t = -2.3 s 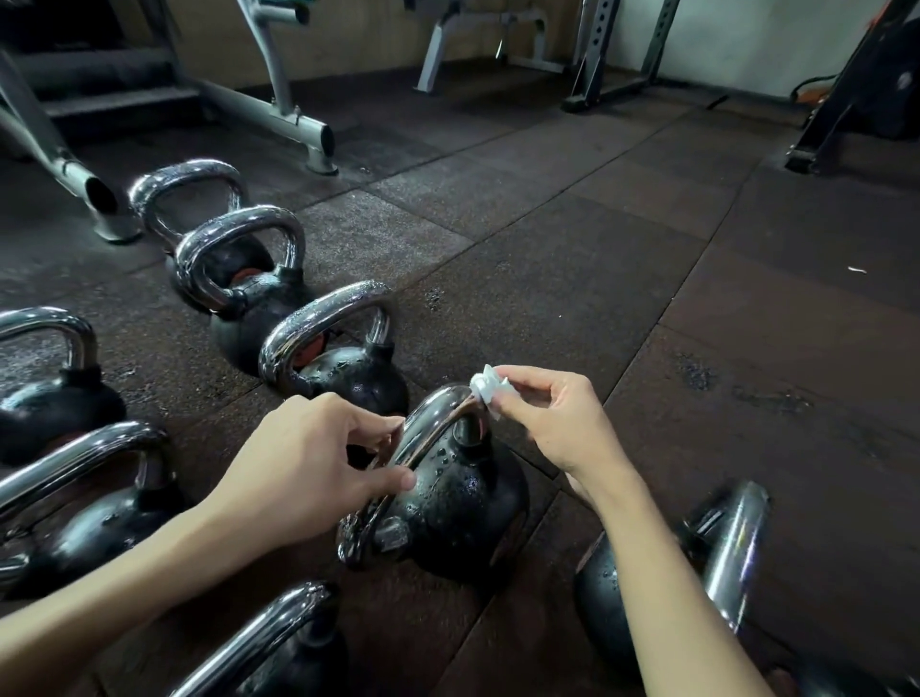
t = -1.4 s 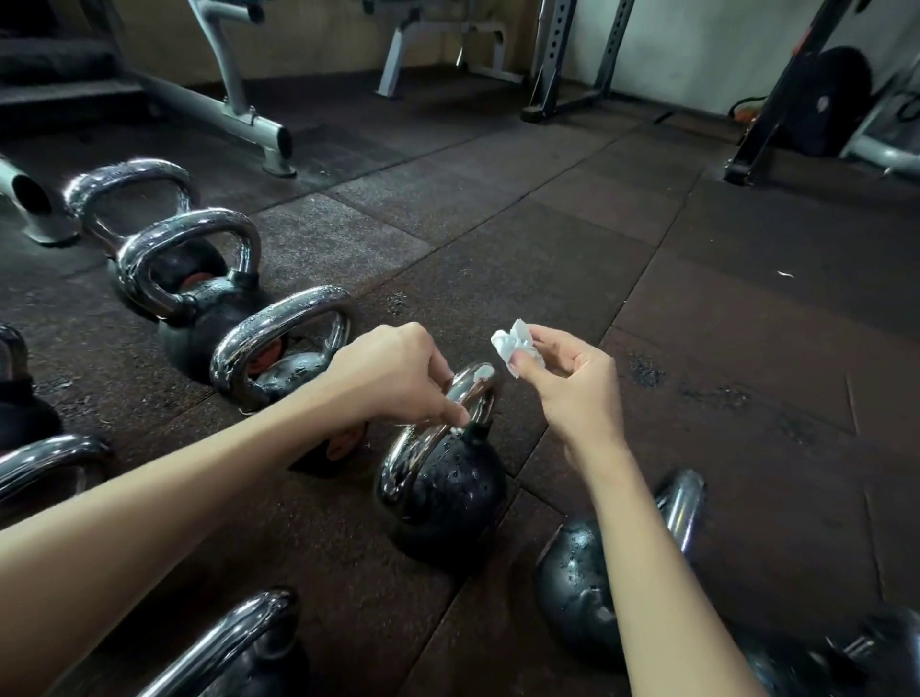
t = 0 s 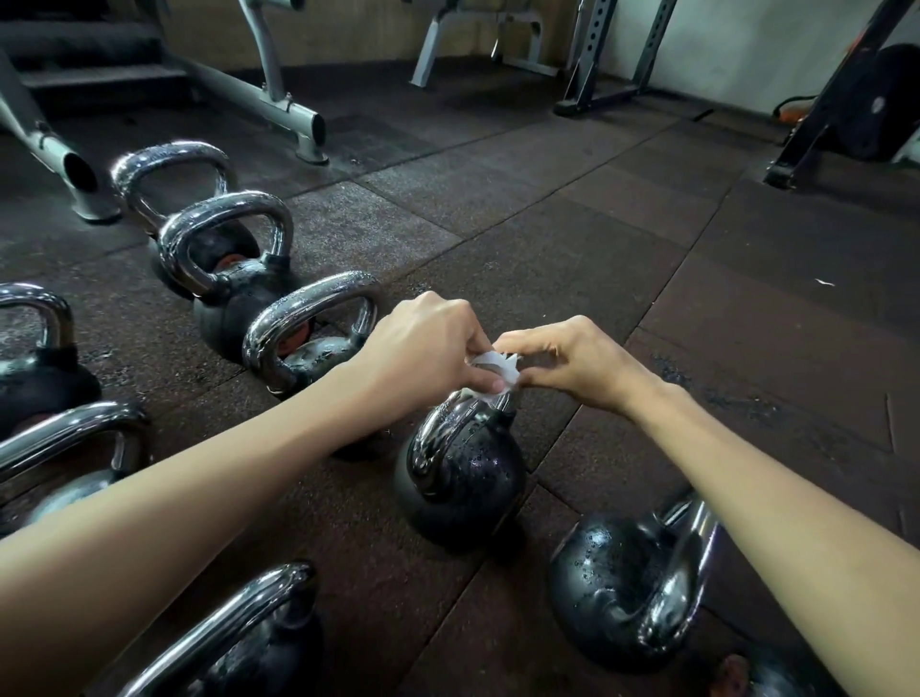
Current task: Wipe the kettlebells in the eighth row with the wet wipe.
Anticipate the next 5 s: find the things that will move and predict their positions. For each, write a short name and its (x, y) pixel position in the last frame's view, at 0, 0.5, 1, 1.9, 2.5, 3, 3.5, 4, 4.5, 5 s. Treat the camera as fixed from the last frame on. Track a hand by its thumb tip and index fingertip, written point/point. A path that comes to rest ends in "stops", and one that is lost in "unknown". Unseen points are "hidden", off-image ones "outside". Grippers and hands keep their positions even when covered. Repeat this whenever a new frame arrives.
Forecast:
white wet wipe: (497, 369) (462, 393) (450, 426) (405, 387) (516, 369) (541, 396) (514, 382) (491, 349) (500, 335) (489, 328)
black kettlebell with chrome handle: (460, 460) (465, 451) (478, 440) (462, 463) (457, 477) (467, 460) (458, 441) (444, 433) stops
left hand: (515, 387)/(509, 359) (477, 402)/(469, 372) (464, 448)/(449, 406) (425, 403)/(409, 370) (536, 378)/(501, 385) (507, 390)/(484, 367) (472, 364)/(443, 362) (450, 342)/(444, 331) (447, 341)/(442, 331) (456, 344)/(446, 332)
right hand: (512, 380)/(490, 351) (524, 369)/(502, 341) (545, 365)/(527, 337) (515, 393)/(493, 350) (515, 406)/(506, 359) (531, 402)/(555, 397) (501, 389)/(515, 381) (490, 355)/(497, 352) (483, 336)/(503, 330) (464, 339)/(478, 330)

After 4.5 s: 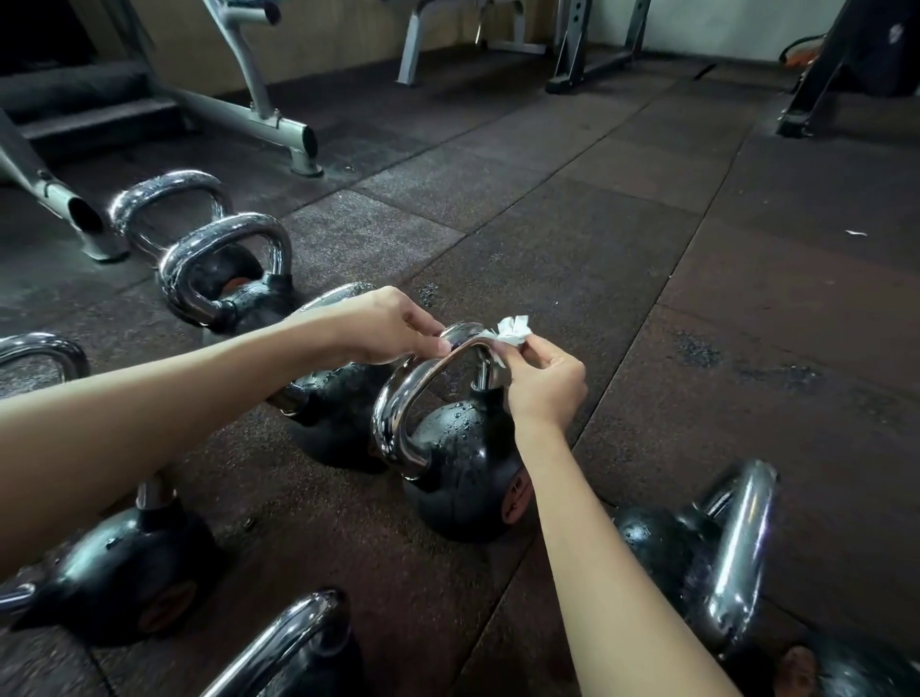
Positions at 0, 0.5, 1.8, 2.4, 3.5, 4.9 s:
white wet wipe: (510, 332) (497, 327) (407, 383) (393, 414) (557, 434) (441, 352)
black kettlebell with chrome handle: (460, 441) (461, 444) (447, 435) (453, 433) (479, 468) (476, 474)
left hand: (454, 346)/(449, 335) (464, 348)/(454, 336) (440, 330)/(434, 332) (452, 338)/(445, 341) (512, 371)/(485, 381) (450, 351)/(443, 356)
right hand: (492, 336)/(513, 326) (473, 342)/(487, 330) (384, 411)/(409, 374) (385, 427)/(397, 411) (532, 438)/(557, 430) (438, 393)/(487, 347)

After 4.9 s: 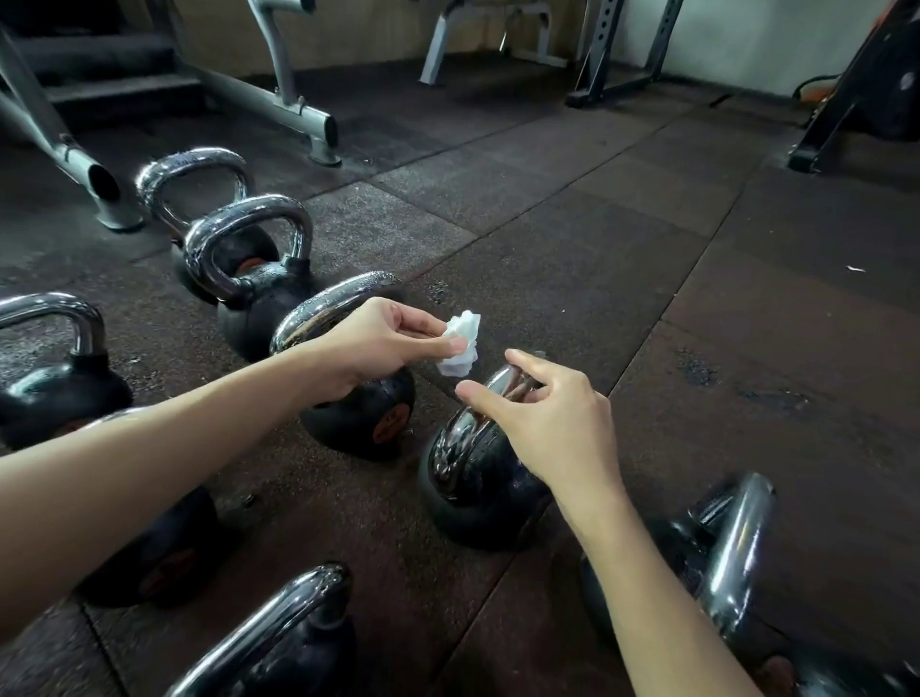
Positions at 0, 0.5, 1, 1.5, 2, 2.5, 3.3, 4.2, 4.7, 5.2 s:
white wet wipe: (460, 343) (473, 363) (590, 433) (601, 426) (628, 419) (616, 466) (508, 511) (592, 443) (600, 431) (598, 436)
black kettlebell with chrome handle: (486, 463) (497, 468) (536, 503) (528, 499) (534, 503) (538, 510) (529, 492) (537, 509) stops
left hand: (469, 343)/(461, 347) (476, 370)/(472, 365) (591, 438)/(585, 424) (612, 425)/(603, 419) (634, 420)/(626, 415) (618, 473)/(617, 456) (516, 512)/(523, 493) (592, 444)/(573, 428) (600, 428)/(594, 419) (594, 440)/(601, 434)
right hand: (458, 381)/(505, 342) (491, 427)/(526, 377) (586, 510)/(660, 428) (574, 501)/(652, 421) (610, 504)/(657, 431) (608, 534)/(661, 432) (578, 506)/(632, 411) (598, 526)/(656, 426) (590, 517)/(647, 422) (588, 519)/(643, 422)

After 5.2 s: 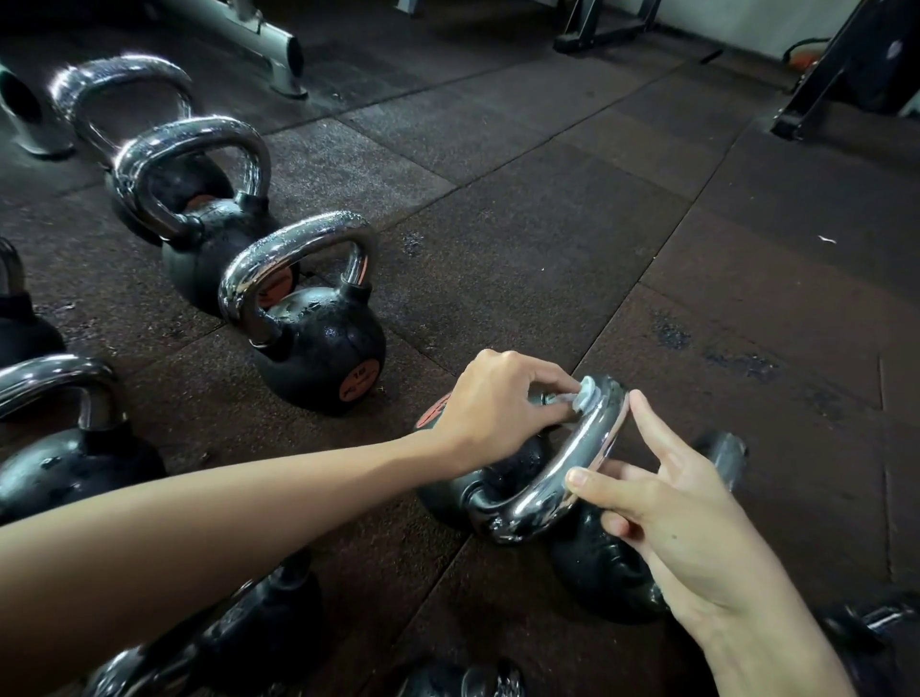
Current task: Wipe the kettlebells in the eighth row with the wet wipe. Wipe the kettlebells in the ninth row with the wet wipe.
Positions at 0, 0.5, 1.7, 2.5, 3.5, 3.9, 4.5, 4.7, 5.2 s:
white wet wipe: (578, 395) (557, 417) (514, 476) (383, 307) (525, 172) (461, 173) (320, 186) (305, 208) (295, 224)
black kettlebell with chrome handle: (509, 464) (505, 456) (506, 458) (454, 413) stops
left hand: (573, 399)/(581, 393) (542, 427)/(559, 420) (506, 460)/(532, 454) (380, 312)/(390, 302) (578, 133)/(473, 206) (280, 200)/(300, 176) (256, 252)/(271, 246) (263, 264)/(276, 260) (275, 263)/(261, 284)
right hand: (566, 480)/(626, 381) (556, 468)/(618, 371) (561, 471)/(623, 377) (438, 350)/(514, 293) (517, 201)/(512, 147) (457, 167)/(463, 175) (317, 198)/(304, 158) (315, 224)/(293, 197) (292, 232)/(296, 224)

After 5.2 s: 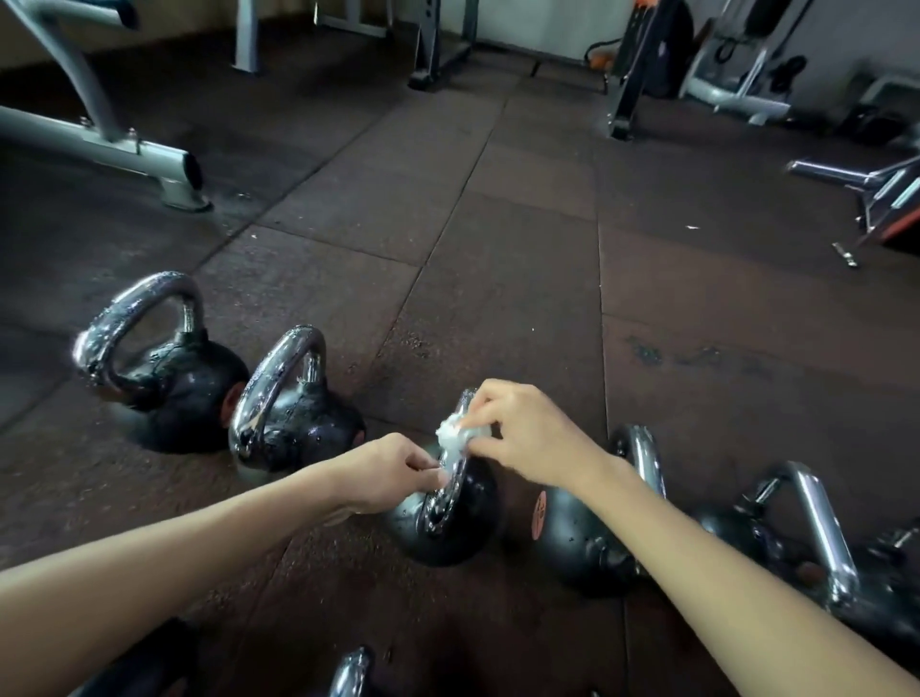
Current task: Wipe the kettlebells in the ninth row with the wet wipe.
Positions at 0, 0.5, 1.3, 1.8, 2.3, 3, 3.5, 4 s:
white wet wipe: (457, 434) (468, 407) (467, 416) (456, 417) (446, 430) (507, 419) (456, 436) (441, 453)
black kettlebell with chrome handle: (444, 492) (456, 493) (457, 499) (451, 508) (439, 518) (462, 494) stops
left hand: (452, 475)/(443, 496) (476, 464)/(439, 454) (451, 511)/(423, 454) (432, 535)/(401, 477) (408, 565)/(381, 506) (470, 464)/(448, 426) (479, 470)/(468, 407) (444, 475)/(436, 438)
right hand: (463, 444)/(454, 431) (468, 421)/(458, 386) (463, 427)/(466, 397) (448, 424)/(448, 410) (440, 431)/(436, 436) (501, 415)/(499, 415) (461, 434)/(450, 436) (472, 447)/(459, 423)

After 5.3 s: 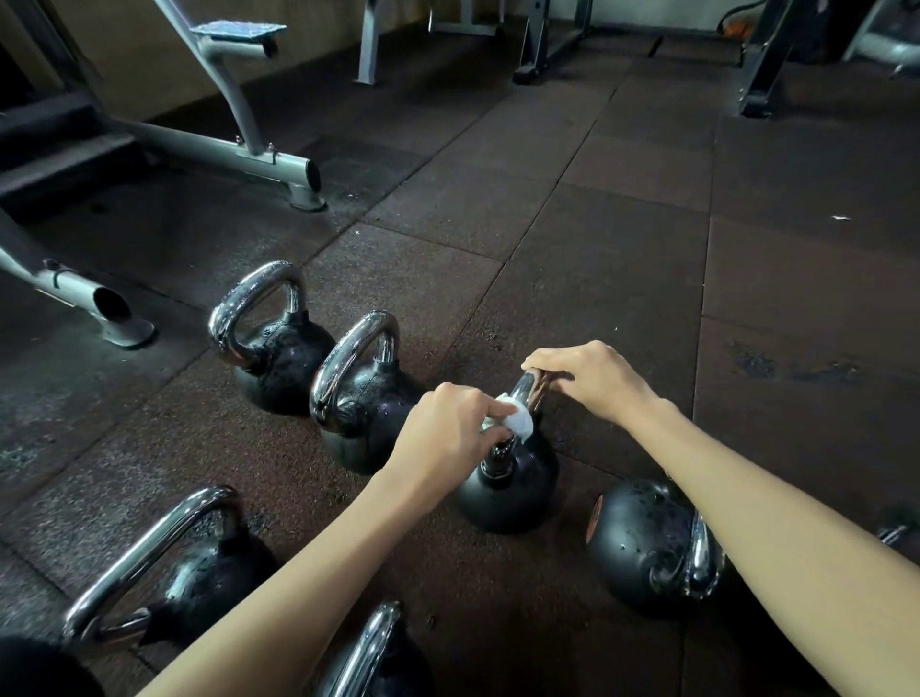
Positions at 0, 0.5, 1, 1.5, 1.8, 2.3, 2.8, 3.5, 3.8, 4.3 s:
white wet wipe: (515, 418) (521, 438) (488, 433) (461, 411) (491, 401) (578, 409) (530, 417) (499, 377) (469, 400) (426, 441)
black kettlebell with chrome handle: (507, 460) (516, 457) (511, 459) (497, 478) (500, 485) (507, 479) (497, 467) (482, 457) (472, 458) (467, 450)
left hand: (510, 425)/(516, 402) (515, 460)/(516, 436) (491, 448)/(479, 422) (475, 423)/(464, 408) (497, 415)/(485, 414) (527, 438)/(511, 399) (492, 421)/(478, 386) (463, 408)/(454, 381) (454, 408)/(452, 385) (444, 398)/(439, 381)
right hand: (551, 390)/(521, 361) (566, 386)/(542, 354) (554, 389)/(530, 361) (530, 433)/(500, 392) (504, 443)/(503, 378) (569, 414)/(578, 391) (525, 421)/(533, 407) (493, 380)/(505, 364) (465, 413)/(474, 390) (424, 456)/(433, 430)

